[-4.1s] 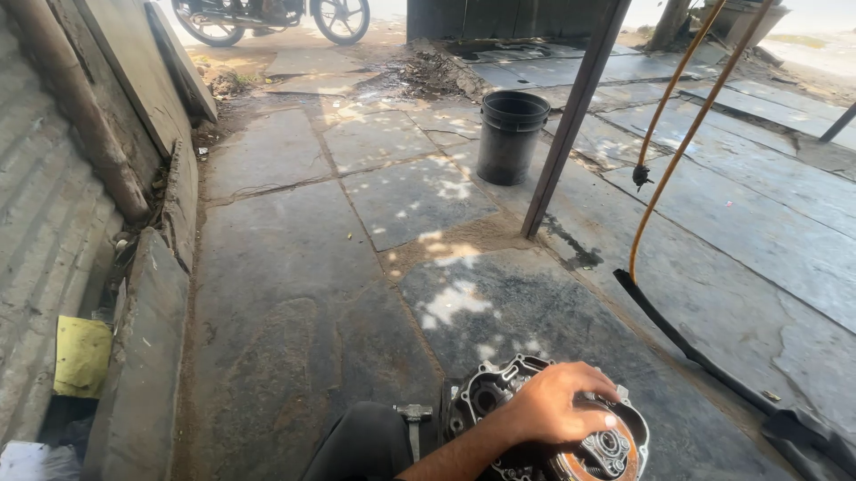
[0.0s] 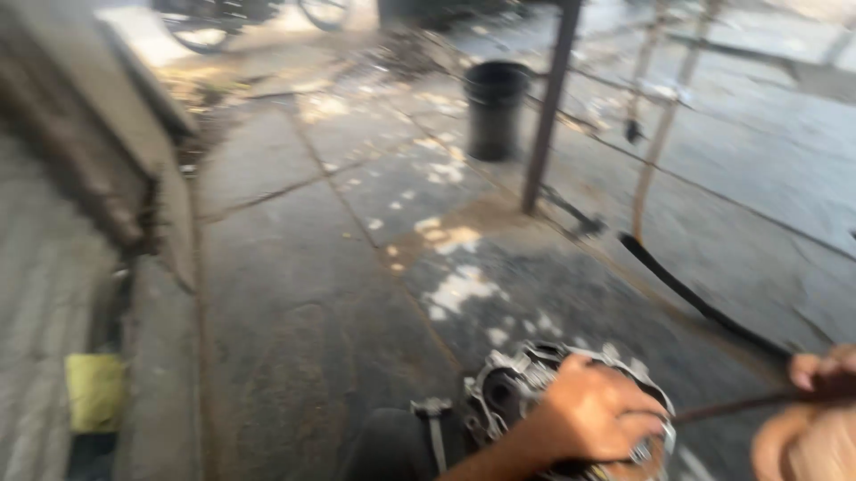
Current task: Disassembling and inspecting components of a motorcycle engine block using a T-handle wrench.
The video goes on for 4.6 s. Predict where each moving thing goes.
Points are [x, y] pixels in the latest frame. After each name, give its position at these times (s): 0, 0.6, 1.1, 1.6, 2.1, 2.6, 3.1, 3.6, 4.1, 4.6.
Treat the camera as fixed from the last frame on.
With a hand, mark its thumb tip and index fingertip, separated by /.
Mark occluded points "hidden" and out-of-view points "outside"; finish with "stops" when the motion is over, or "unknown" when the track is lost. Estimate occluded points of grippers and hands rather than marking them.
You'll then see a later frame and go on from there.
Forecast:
metal T-handle socket wrench: [776, 398] [771, 400] [767, 402] [762, 372] [779, 399] [777, 401] [775, 379] [784, 382] [766, 382] [762, 396]
left hand: [650, 433]/[645, 428] [622, 407]/[626, 410] [617, 412]/[627, 417] [620, 407]/[622, 404] [620, 411]/[621, 406] [622, 413]/[627, 415] [617, 410]/[622, 416] [627, 423]/[629, 420] [620, 411]/[622, 415] [625, 421]/[627, 427]

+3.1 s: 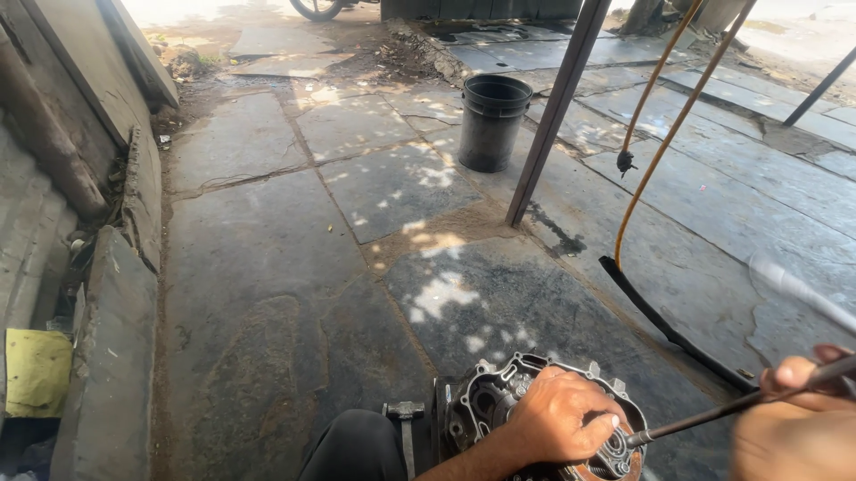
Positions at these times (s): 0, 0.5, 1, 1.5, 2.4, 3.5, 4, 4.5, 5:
metal T-handle socket wrench: [752, 400] [756, 403] [752, 403] [743, 416] [813, 386] [746, 421] [784, 408] [797, 403] [790, 418]
left hand: [612, 423]/[614, 429] [620, 436]/[620, 433] [614, 424]/[614, 428] [619, 434]/[619, 440] [601, 397]/[603, 398] outside/[617, 432] outside/[617, 427] outside/[618, 429] outside/[617, 430]
right hand: [817, 376]/[793, 385] [853, 389]/[832, 385] [823, 383]/[828, 362] outside/[832, 395] [853, 378]/[815, 363] outside outside outside/[800, 364] outside/[823, 379]

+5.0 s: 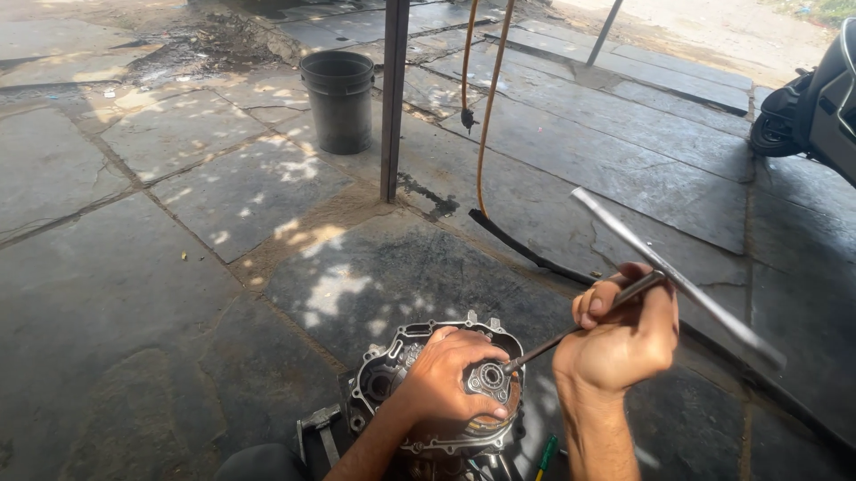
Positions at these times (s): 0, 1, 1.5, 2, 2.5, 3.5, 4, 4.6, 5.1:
metal T-handle socket wrench: [609, 307] [569, 302] [563, 302] [571, 309] [574, 310] [641, 315] [622, 306] [613, 309] [616, 328]
left hand: [503, 422]/[503, 361] [496, 416]/[501, 334] stops
right hand: [659, 278]/[623, 270] [632, 277]/[598, 257] [613, 275]/[568, 267] [612, 294]/[568, 303] [629, 286]/[573, 310] [705, 300]/[660, 302] [694, 287]/[651, 293] [694, 308]/[629, 290] [666, 273]/[613, 297]

